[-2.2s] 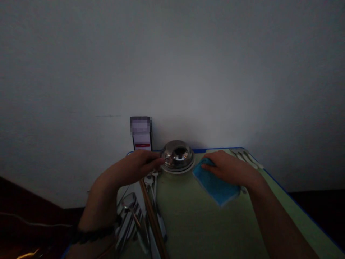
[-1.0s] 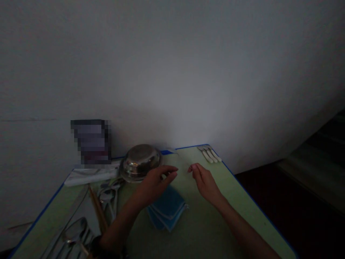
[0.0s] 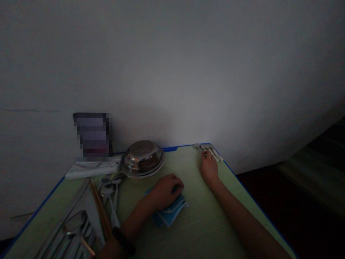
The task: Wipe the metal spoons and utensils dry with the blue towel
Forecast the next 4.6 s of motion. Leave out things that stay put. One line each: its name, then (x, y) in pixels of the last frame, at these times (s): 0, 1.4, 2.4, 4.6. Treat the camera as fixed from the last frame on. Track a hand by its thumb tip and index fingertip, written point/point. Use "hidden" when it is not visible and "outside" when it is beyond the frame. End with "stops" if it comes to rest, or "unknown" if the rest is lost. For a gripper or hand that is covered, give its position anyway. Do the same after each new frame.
left hand: (181, 189)/(184, 190) (184, 189)/(185, 189) (73, 220)/(75, 217) (107, 193)/(105, 187)
right hand: (205, 159)/(201, 152) (206, 160)/(202, 154) (136, 206)/(135, 200) (142, 200)/(139, 195)

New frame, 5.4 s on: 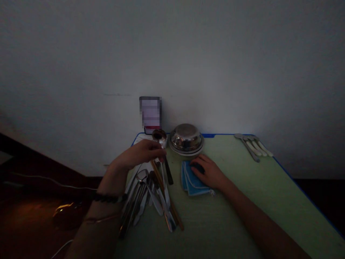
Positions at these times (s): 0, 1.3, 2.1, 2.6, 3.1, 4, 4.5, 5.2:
blue towel: (195, 180) (221, 157) (206, 160) (212, 158) (203, 167) (231, 179) (234, 183) (234, 183)
long-handled metal spoon: (164, 157) (184, 144) (200, 141) (204, 150) (198, 150) (213, 150) stops
left hand: (166, 152)/(162, 160) (200, 129)/(196, 143) (208, 145)/(207, 155) (200, 154)/(198, 164) (197, 154)/(194, 165) (196, 150)/(194, 154) (200, 149)/(196, 152) (195, 148)/(191, 157)
right hand: (194, 169)/(191, 165) (245, 127)/(246, 141) (238, 125)/(217, 127) (225, 130)/(220, 128) (219, 149)/(217, 149) (237, 153)/(236, 157) (233, 154)/(236, 158) (233, 155)/(237, 159)

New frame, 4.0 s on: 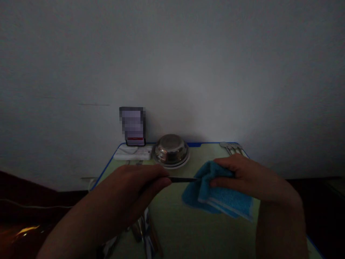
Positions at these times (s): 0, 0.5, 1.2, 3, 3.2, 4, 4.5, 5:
blue towel: (217, 191) (219, 195) (220, 194) (214, 184) (216, 174) (215, 155) (210, 186) (212, 175)
long-handled metal spoon: (188, 180) (190, 177) (190, 177) (182, 174) (183, 167) (196, 160) (187, 171) (189, 168)
right hand: (212, 184)/(212, 186) (208, 185)/(212, 187) (208, 185)/(213, 187) (210, 179)/(210, 177) (211, 163)/(212, 165) (227, 133)/(218, 143) (205, 169)/(200, 165) (211, 150)/(219, 164)

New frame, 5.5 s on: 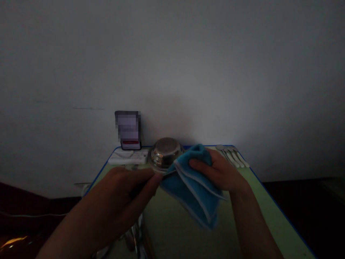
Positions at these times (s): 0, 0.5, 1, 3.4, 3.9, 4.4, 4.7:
blue towel: (194, 183) (202, 195) (202, 194) (184, 177) (201, 203) (198, 204) (199, 205)
long-handled metal spoon: (171, 173) (175, 182) (177, 186) (157, 153) (172, 176) (164, 181) (164, 187)
left hand: (163, 183)/(153, 199) (166, 184)/(154, 202) (171, 185)/(160, 204) (133, 154)/(136, 177) (150, 158)/(148, 166) unknown
right hand: (191, 162)/(189, 165) (189, 183)/(189, 180) (191, 191)/(192, 186) (182, 152)/(184, 155) (186, 183)/(181, 178) (183, 183)/(177, 177) (181, 185)/(177, 179)

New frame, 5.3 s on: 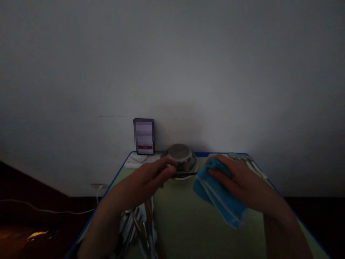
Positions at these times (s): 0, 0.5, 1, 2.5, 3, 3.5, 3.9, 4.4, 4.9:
blue towel: (219, 193) (226, 214) (226, 187) (224, 217) (232, 213) (229, 214) (232, 217) stops
long-handled metal spoon: (192, 173) (193, 186) (188, 179) (194, 193) (198, 186) stops
left hand: (173, 171)/(178, 169) (182, 188)/(176, 180) (176, 183)/(171, 193) (188, 181)/(177, 200) (168, 186)/(171, 191) (182, 194)/(181, 197) (183, 195)/(182, 204) (186, 192)/(184, 205) (187, 191)/(179, 207)
right hand: (211, 171)/(209, 170) (215, 197)/(204, 186) (228, 179)/(211, 171) (208, 207)/(212, 206) (215, 199)/(222, 202) (214, 201)/(221, 204) stops

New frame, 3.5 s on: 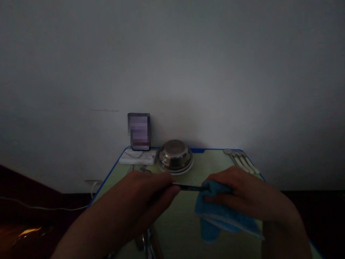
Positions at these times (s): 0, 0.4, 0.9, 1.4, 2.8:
left hand: (174, 194)/(174, 197) (174, 196)/(173, 205) (179, 193)/(176, 205) (179, 191)/(170, 207) (180, 191)/(173, 207)

